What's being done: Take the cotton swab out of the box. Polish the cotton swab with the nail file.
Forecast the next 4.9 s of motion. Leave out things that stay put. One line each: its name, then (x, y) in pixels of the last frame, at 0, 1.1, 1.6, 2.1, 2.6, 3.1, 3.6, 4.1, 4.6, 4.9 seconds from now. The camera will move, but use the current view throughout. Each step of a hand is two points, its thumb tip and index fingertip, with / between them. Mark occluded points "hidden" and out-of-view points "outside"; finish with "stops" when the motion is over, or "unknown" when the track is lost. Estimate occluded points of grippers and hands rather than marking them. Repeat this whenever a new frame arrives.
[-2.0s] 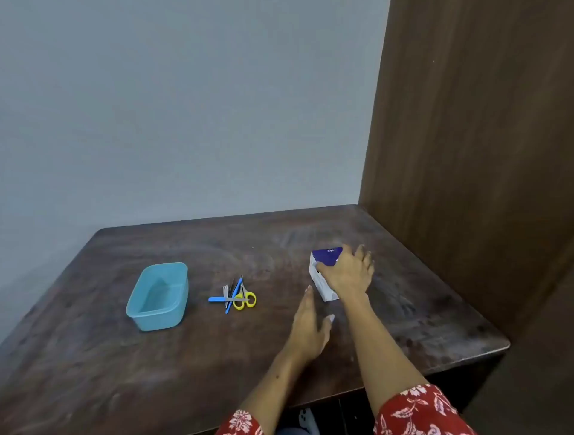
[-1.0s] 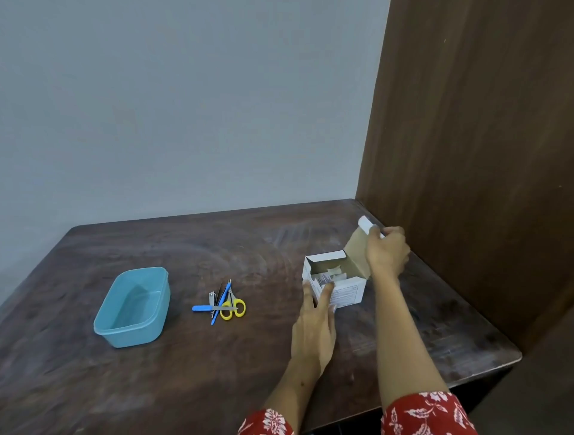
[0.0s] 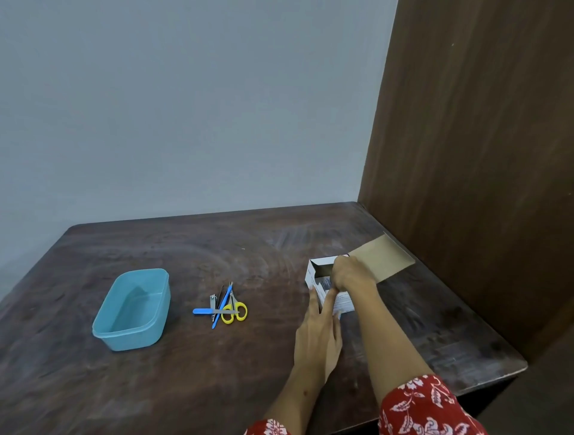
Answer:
small white cotton swab pad: hidden (347, 243) (407, 247) (346, 267) (330, 260) (234, 280) (221, 295) (259, 289) (255, 286) (229, 289)
blue-handled metal nail file: (213, 311) (213, 311) (213, 311) (213, 311) (213, 311) (216, 310) (218, 309) (221, 308) (221, 302) (216, 295)
left hand: (337, 313)/(335, 282) (336, 314)/(319, 277) (337, 314)/(316, 281) (336, 315)/(318, 284) (321, 317)/(310, 286) (212, 314)/(217, 299) (210, 302)/(212, 287) (221, 309)/(223, 297) (219, 323)/(222, 317) (209, 299)/(213, 285)
right hand: (341, 277)/(340, 271) (343, 238)/(341, 240) (403, 236)/(405, 234) (331, 263)/(329, 260) (331, 267)/(327, 246) (235, 288)/(230, 272) (219, 296)/(223, 281) (269, 290)/(255, 284) (261, 290)/(253, 281) (235, 294)/(226, 287)

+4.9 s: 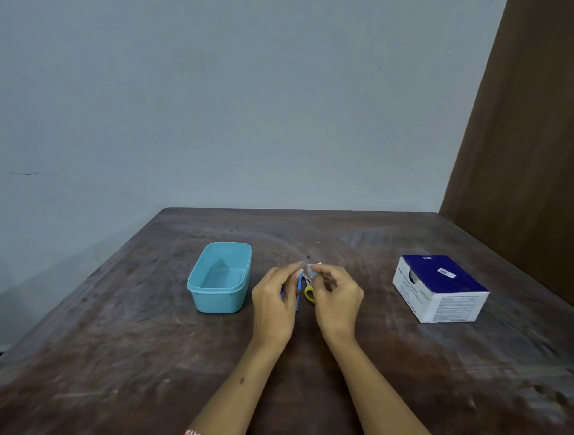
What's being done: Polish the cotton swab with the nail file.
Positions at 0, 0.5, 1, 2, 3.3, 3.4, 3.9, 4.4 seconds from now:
small white cotton swab pad: (314, 269) (307, 266) (304, 265) (308, 254) (301, 275) (305, 268) (310, 270) (304, 273)
blue-handled metal nail file: (301, 272) (306, 271) (298, 270) (308, 277) (303, 279) (305, 283) (308, 288) (303, 279)
left hand: (296, 272)/(300, 260) (304, 281)/(304, 269) (299, 286)/(299, 272) (298, 299)/(308, 281) (290, 306)/(301, 287) (299, 306)/(306, 291) (299, 308)/(311, 296) (295, 304)/(304, 289)
right hand: (319, 276)/(311, 266) (310, 271)/(308, 265) (311, 271)/(310, 254) (313, 264)/(315, 249) (301, 284)/(301, 262) (307, 276)/(309, 254) (310, 276)/(317, 255) (304, 280)/(308, 270)

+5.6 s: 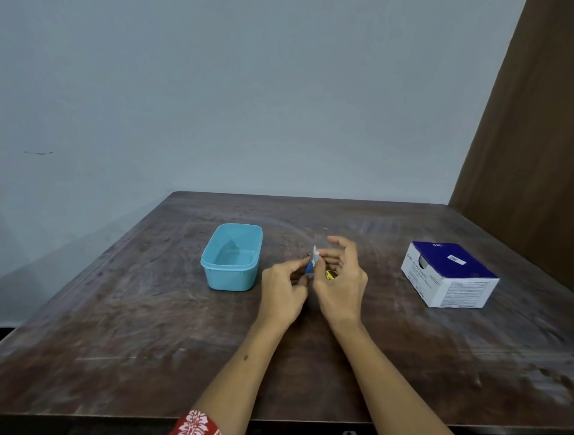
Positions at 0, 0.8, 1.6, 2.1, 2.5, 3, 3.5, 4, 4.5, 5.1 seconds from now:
small white cotton swab pad: (316, 256) (318, 252) (318, 256) (319, 254) (318, 258) (308, 261) (304, 269) (310, 258) (302, 270) (310, 266)
blue-handled metal nail file: (311, 265) (317, 261) (318, 262) (316, 270) (318, 262) (307, 256) (306, 255) (308, 260) (305, 254) (300, 254)
left hand: (304, 276)/(313, 254) (308, 286)/(320, 268) (305, 288)/(318, 272) (311, 288)/(317, 275) (308, 285)/(320, 272) (300, 273)/(307, 257) (301, 275)/(306, 257) (301, 273)/(308, 257) (300, 271)/(304, 255) (303, 268)/(303, 255)
right hand: (319, 260)/(326, 238) (322, 258)/(328, 246) (318, 261)/(325, 251) (320, 261)/(326, 248) (315, 268)/(322, 252) (307, 271)/(312, 255) (303, 275)/(306, 258) (311, 267)/(313, 251) (304, 276)/(305, 256) (308, 271)/(320, 256)

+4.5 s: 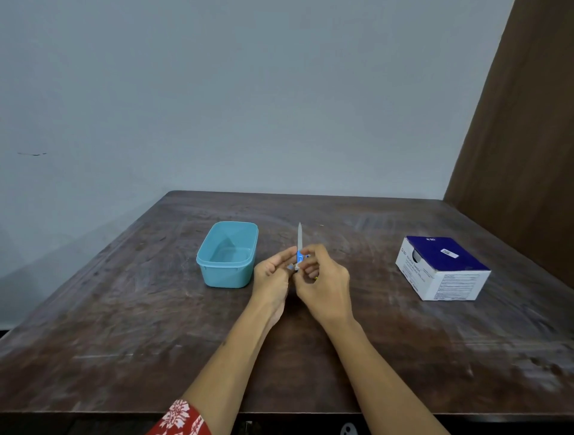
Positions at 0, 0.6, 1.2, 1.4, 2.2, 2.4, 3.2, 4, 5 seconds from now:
small white cotton swab pad: (297, 265) (304, 262) (307, 255) (300, 261) (308, 254) (315, 251) (311, 255) (322, 250) (325, 248)
blue-handled metal nail file: (300, 250) (295, 250) (304, 248) (305, 248) (309, 250) (315, 255) (310, 256) (317, 265) (318, 269)
left hand: (295, 267)/(299, 251) (298, 263)/(298, 251) (299, 263)/(304, 250) (300, 260)/(303, 253) (302, 275)/(308, 263) (310, 279)/(312, 268) (306, 277)/(310, 263) (308, 287)/(317, 270) (315, 281)/(313, 268)
right hand: (299, 272)/(300, 252) (303, 267)/(314, 251) (306, 261)/(317, 247) (302, 267)/(308, 253) (309, 262)/(315, 245) (318, 256)/(324, 241) (312, 258)/(326, 241) (319, 254)/(341, 245) (322, 249)/(350, 240)

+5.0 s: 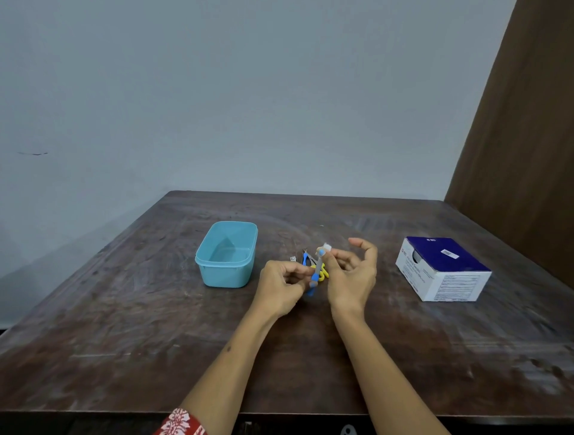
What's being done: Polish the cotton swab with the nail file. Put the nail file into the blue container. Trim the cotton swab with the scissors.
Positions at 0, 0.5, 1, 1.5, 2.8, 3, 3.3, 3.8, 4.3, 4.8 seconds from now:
small white cotton swab pad: (325, 248) (360, 249) (350, 254) (344, 254) (359, 254) (358, 254) (337, 254) (318, 234) (320, 240) (314, 238)
blue-handled metal nail file: (317, 270) (320, 269) (240, 232) (243, 254) stops
small yellow-handled scissors: (320, 271) (320, 271) (320, 271) (320, 271) (331, 274) (321, 263) (318, 258) (304, 243) (303, 248) (306, 248)
left hand: (314, 282)/(313, 269) (313, 279)/(317, 268) (235, 242)/(236, 239) (234, 250)/(228, 250) (316, 295)/(320, 292) (316, 279)/(323, 274) (310, 251)/(312, 254) (300, 256)/(301, 246) stops
right hand: (322, 249)/(350, 240) (361, 245)/(379, 248) (348, 250)/(363, 250) (344, 250)/(356, 249) (364, 255)/(374, 253) (364, 257)/(374, 253) (342, 258)/(351, 247) (323, 237)/(324, 227) (322, 242)/(322, 232) (316, 242)/(320, 233)

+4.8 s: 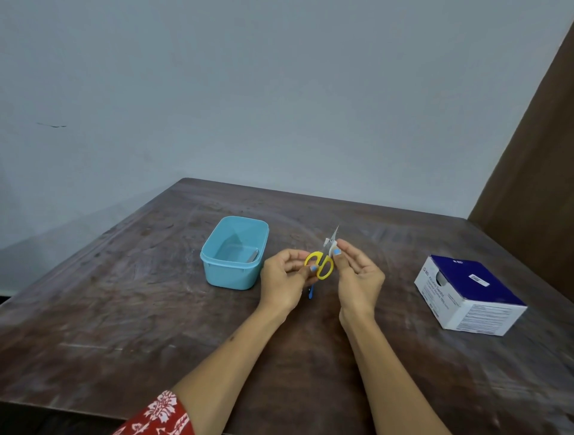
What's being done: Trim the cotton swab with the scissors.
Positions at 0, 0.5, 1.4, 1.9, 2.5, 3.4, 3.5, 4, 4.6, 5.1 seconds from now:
small white cotton swab pad: (331, 246) (336, 245) (333, 245) (340, 244) (324, 245) (324, 251) (319, 259) (323, 255) (323, 254) (314, 265)
small yellow-handled scissors: (324, 257) (332, 264) (327, 267) (331, 270) (320, 252) stops
left hand: (317, 265)/(314, 257) (325, 278)/(329, 264) (320, 277)/(323, 264) (323, 281)/(327, 267) (311, 263)/(314, 251) stops
right hand: (332, 250)/(338, 240) (334, 248)/(357, 235) (331, 247)/(329, 246) (340, 244)/(338, 242) (329, 256)/(325, 243) (328, 259)/(324, 256) (323, 262)/(322, 262) (327, 260)/(323, 259) (323, 263)/(322, 259) (314, 268)/(314, 269)

